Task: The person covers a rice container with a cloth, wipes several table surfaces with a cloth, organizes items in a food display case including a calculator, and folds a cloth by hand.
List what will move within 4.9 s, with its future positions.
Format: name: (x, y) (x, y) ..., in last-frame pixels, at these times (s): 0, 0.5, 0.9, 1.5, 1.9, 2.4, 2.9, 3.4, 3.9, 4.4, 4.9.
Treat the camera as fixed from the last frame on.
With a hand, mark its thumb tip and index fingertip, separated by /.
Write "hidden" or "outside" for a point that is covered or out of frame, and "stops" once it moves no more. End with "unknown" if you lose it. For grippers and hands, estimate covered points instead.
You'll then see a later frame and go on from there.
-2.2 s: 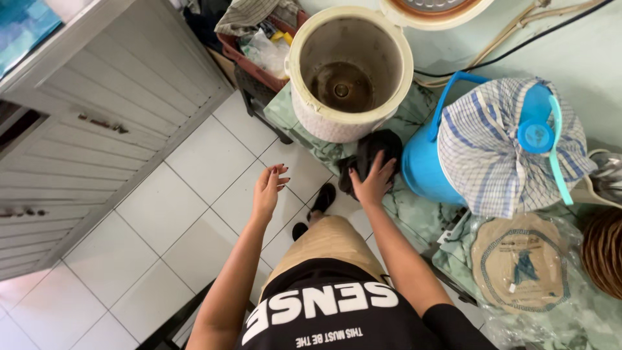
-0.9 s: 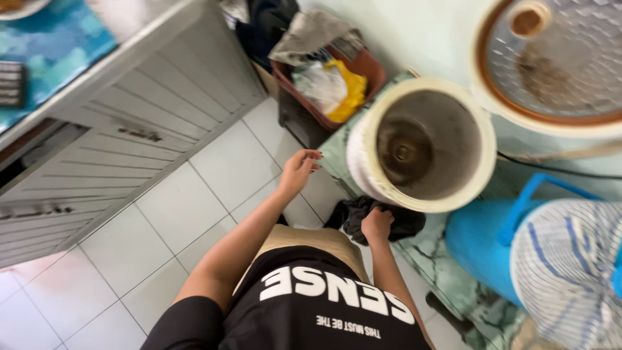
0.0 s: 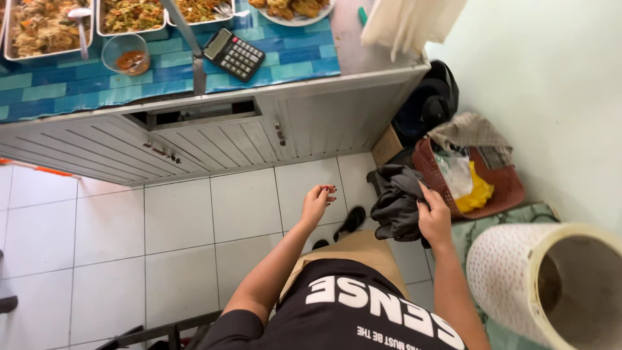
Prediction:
dark cleaning cloth: (398, 201) (361, 58) (349, 57) (354, 56) (336, 49) (342, 43) stops
black calculator: (234, 54) (234, 54) (234, 54) (234, 54) (234, 54) (234, 54) (234, 54) (238, 64) (249, 82) (283, 30) outside
cream curtain: (408, 21) (408, 21) (408, 21) (408, 21) (408, 21) outside outside stops
left hand: (326, 188)/(332, 188) (282, 132)/(287, 128) (289, 89)/(292, 87) (287, 48)/(290, 48) (286, 47)/(289, 50) (296, 53)/(300, 53) (258, 58)/(249, 52) (226, 68)/(218, 76) (234, 98)/(235, 93) (259, 43)/(259, 33) outside
right hand: (420, 201)/(419, 182) (364, 49)/(366, 29) (335, 49)/(339, 26) (356, 65)/(336, 57) (329, 45)/(331, 34) (386, 24)/(397, 8) (342, 10)/outside (252, 58)/(251, 55) (272, 74)/(264, 72) (310, 32)/(301, 20) outside

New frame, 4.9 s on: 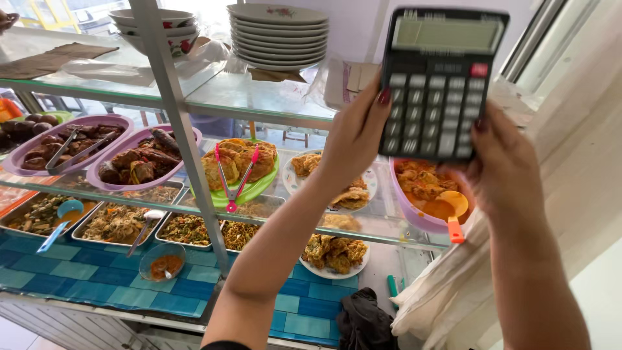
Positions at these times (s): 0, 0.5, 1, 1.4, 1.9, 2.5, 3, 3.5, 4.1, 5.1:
dark cleaning cloth: (365, 321) (365, 321) (365, 321) (365, 321) (359, 331) (410, 335) (401, 275) (402, 278) (417, 290) (397, 276)
black calculator: (439, 86) (421, 83) (421, 108) hidden hidden hidden hidden hidden hidden hidden
left hand: (384, 100)/(383, 63) (405, 123)/(405, 94) (400, 140)/(402, 106) (345, 280)/(346, 269) (335, 325)/(339, 317) outside/(385, 298) (389, 277)/(409, 287) (387, 274)/(408, 282) (402, 286)/(426, 298) (391, 278)/(409, 287)
right hand: (478, 129)/(466, 100) (457, 80)/(444, 81) (487, 115)/(485, 117) (391, 302)/(390, 295) (355, 323)/(359, 300) (446, 319)/(436, 309) (375, 240)/(387, 214) (381, 233)/(391, 215) (399, 250)/(402, 227) (378, 247)/(389, 222)

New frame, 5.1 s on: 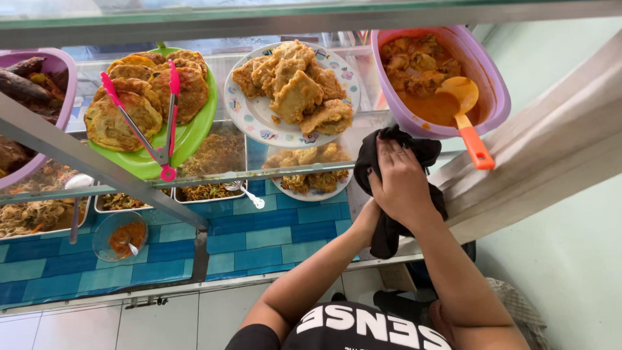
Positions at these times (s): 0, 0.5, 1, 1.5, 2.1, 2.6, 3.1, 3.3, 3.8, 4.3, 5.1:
dark cleaning cloth: (394, 190) (388, 185) (407, 203) (395, 204) (394, 202) (385, 244) (372, 260) (361, 257) (337, 240) (379, 238) (383, 186)
cream curtain: (539, 151) (539, 151) (539, 151) (539, 151) (539, 151) (539, 151) (497, 176) (497, 185) (494, 172) stops
left hand: (384, 188)/(404, 192) (378, 181)/(397, 190) (406, 200)/(420, 207) (386, 207)/(401, 207) (382, 205)/(395, 199) (377, 232)/(395, 235) (367, 259)/(368, 253) (357, 258)/(358, 251) (350, 252)/(340, 238) (359, 261)/(341, 219) (381, 205)/(379, 183)
right hand: (372, 169)/(382, 135) (368, 140)/(382, 115) (400, 166)/(407, 139) (374, 177)/(377, 152) (389, 174)/(393, 145) (396, 225)/(387, 205) (411, 205)/(427, 185) (408, 208)/(413, 192) (345, 240)/(343, 216) (422, 197)/(412, 198) (365, 161)/(362, 133)

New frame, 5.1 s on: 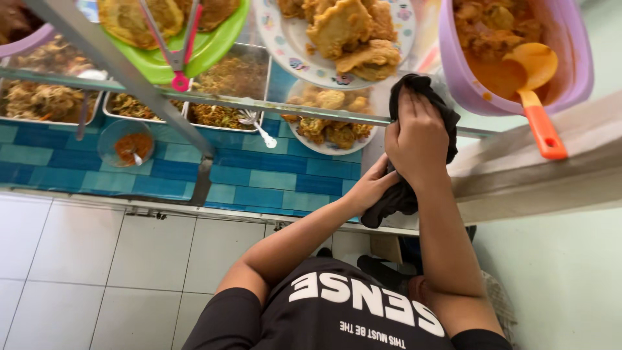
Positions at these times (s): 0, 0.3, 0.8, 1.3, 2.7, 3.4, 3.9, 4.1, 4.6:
dark cleaning cloth: (413, 151) (443, 188) (448, 183) (452, 179) (492, 196) (480, 204) (461, 209) (464, 208) (473, 194)
purple tub of curry: (513, 49) (513, 49) (513, 49) (513, 49) (515, 73) (520, 76) (510, 49) stops
left hand: (399, 173)/(403, 149) (436, 208)/(439, 181) (430, 201)/(432, 175) (443, 202)/(443, 174) (463, 213)/(470, 202) (455, 217)/(464, 205) (455, 228)/(462, 197) (450, 233)/(465, 204) (439, 207)/(450, 180)
right hand: (399, 120)/(406, 87) (450, 161)/(453, 131) (446, 164)/(469, 143) (448, 157)/(452, 130) (603, 111)/(559, 128) (601, 99)/(577, 95) (484, 175)/(501, 172) (481, 182)/(486, 181) (516, 153)/(530, 141)

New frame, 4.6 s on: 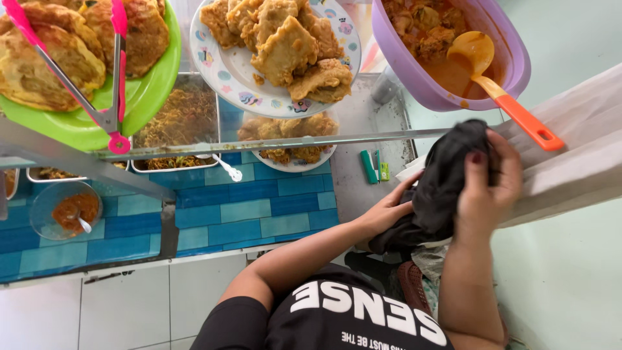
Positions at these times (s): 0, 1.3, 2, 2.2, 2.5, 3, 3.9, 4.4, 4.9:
dark cleaning cloth: (445, 190) (414, 188) (405, 187) (408, 190) (402, 187) (407, 197) (417, 197) (402, 203) (427, 205)
cream curtain: (564, 160) (564, 160) (564, 160) (564, 160) (564, 160) (564, 160) (564, 160) (564, 160) (577, 132)
left hand: (415, 206)/(419, 177) (416, 207)/(427, 205) (409, 196)/(420, 191) (408, 199)/(417, 197) (404, 194)/(413, 191) (408, 207)/(416, 204) (416, 204)/(424, 200) (403, 205)/(410, 202) (414, 229)/(420, 224)
right hand: (478, 150)/(487, 136) (426, 145)/(431, 121) (410, 133)/(415, 101) (422, 137)/(429, 110) (421, 133)/(419, 109) (421, 150)/(417, 121) (429, 133)/(433, 109) (400, 163)/(393, 146) (497, 118)/(475, 129)

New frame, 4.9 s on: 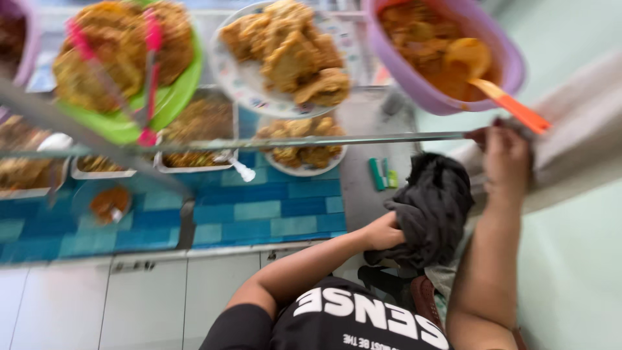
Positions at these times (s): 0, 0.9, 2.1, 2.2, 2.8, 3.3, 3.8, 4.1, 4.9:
dark cleaning cloth: (430, 211) (377, 247) (348, 235) (335, 231) (262, 234) (170, 276) (87, 275) (64, 273) outside
cream curtain: (573, 136) (425, 187) (428, 194) (428, 194) (428, 194) (428, 194) (428, 194) hidden hidden
left hand: (417, 235)/(423, 230) (388, 249)/(385, 244) (352, 259)/(351, 245) (336, 251)/(329, 242) (259, 245)/(257, 242) (174, 287)/(187, 276) (83, 295)/(92, 287) (52, 292)/(63, 284) outside
right hand: (495, 124)/(475, 136) (447, 97)/(429, 119) (355, 208)/(348, 198) (337, 207)/(337, 189) (252, 216)/(250, 188) (186, 257)/(163, 252) (80, 269)/(76, 242) (58, 262)/(56, 231) outside

